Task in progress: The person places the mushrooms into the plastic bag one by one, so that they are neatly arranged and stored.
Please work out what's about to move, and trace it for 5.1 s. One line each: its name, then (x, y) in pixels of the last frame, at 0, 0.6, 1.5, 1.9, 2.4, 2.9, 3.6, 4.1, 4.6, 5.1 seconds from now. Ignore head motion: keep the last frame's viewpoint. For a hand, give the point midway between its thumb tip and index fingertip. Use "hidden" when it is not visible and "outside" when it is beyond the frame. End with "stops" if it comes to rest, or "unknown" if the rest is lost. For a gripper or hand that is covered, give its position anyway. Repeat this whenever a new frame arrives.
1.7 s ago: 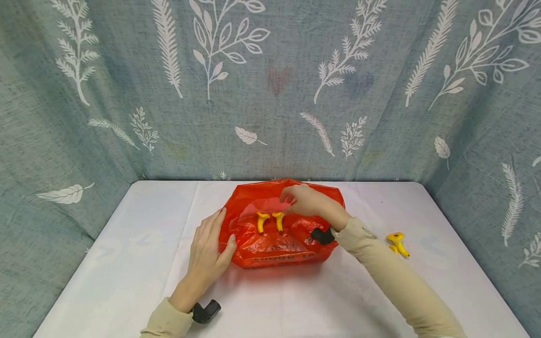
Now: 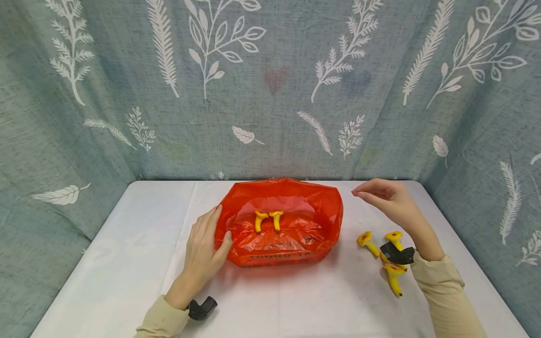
yellow chanterelle mushroom: (368, 243) (368, 243) (369, 244) (368, 244) (369, 244) (369, 244) (367, 241) (365, 238) (364, 233) (363, 231)
right hand: (346, 194) (357, 217) (351, 239) (351, 242) (352, 242) (352, 240) (352, 236) (351, 233) (351, 228) (349, 225)

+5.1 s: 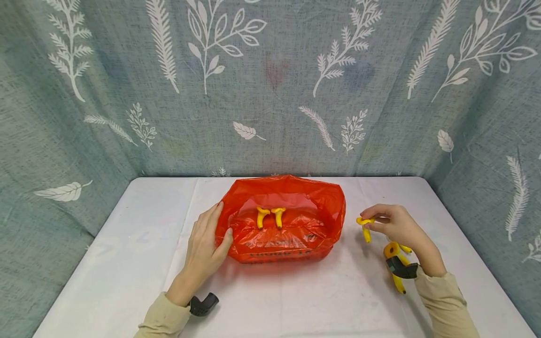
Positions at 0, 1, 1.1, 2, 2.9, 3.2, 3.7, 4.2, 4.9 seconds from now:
yellow chanterelle mushroom: (365, 228) (362, 222) (361, 222) (347, 207) (325, 194) (316, 191) (301, 193) (292, 203) (293, 214)
right hand: (352, 222) (350, 219) (349, 218) (335, 204) (313, 188) (305, 186) (289, 189) (280, 197) (281, 207)

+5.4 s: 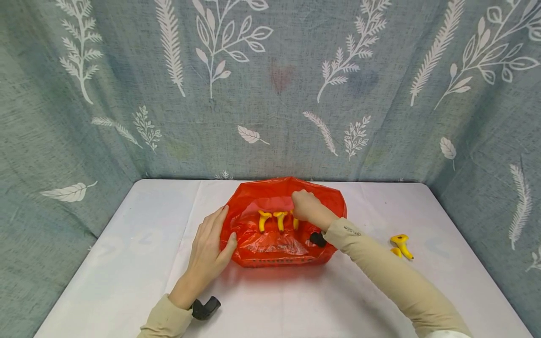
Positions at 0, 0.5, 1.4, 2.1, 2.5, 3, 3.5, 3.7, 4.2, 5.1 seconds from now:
right hand: (284, 210) (284, 214) (286, 215) (286, 219) (284, 216) (285, 211) (295, 206) (303, 202) (349, 191) (385, 214)

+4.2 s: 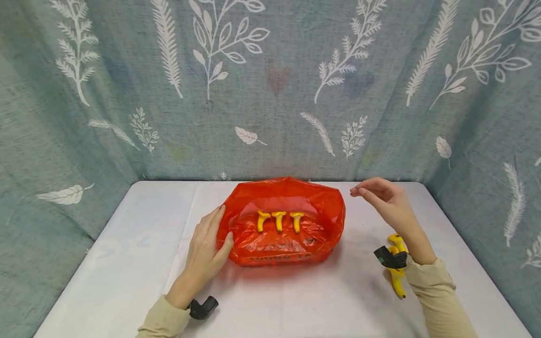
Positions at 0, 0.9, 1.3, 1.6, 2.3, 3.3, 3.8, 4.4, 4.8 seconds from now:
right hand: (346, 191) (383, 213) (382, 223) (385, 234) (384, 240) (385, 237) (385, 236) (383, 234) (383, 231)

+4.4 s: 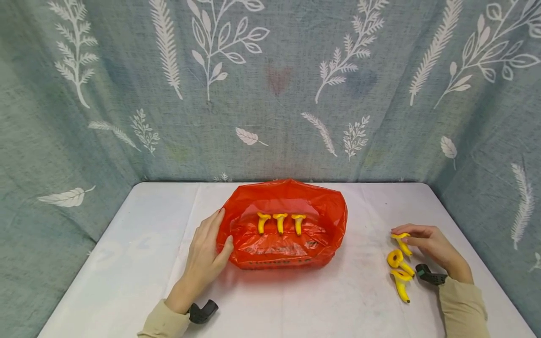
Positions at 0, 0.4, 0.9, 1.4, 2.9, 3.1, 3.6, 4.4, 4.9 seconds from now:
yellow chanterelle mushroom: (402, 242) (401, 240) (398, 236) (391, 234) (364, 226) (358, 223) (342, 211) (311, 199) (290, 202)
right hand: (386, 236) (386, 233) (383, 229) (376, 227) (350, 218) (344, 215) (328, 206) (298, 195) (275, 197)

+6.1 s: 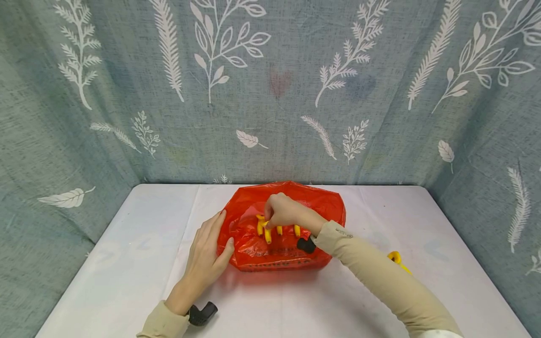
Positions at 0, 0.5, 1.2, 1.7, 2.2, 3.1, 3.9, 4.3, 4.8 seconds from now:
yellow chanterelle mushroom: (267, 232) (268, 241) (266, 246) stops
right hand: (258, 226) (257, 235) (255, 240) (251, 245) (251, 237) (273, 222) (319, 205) (353, 201) (372, 217)

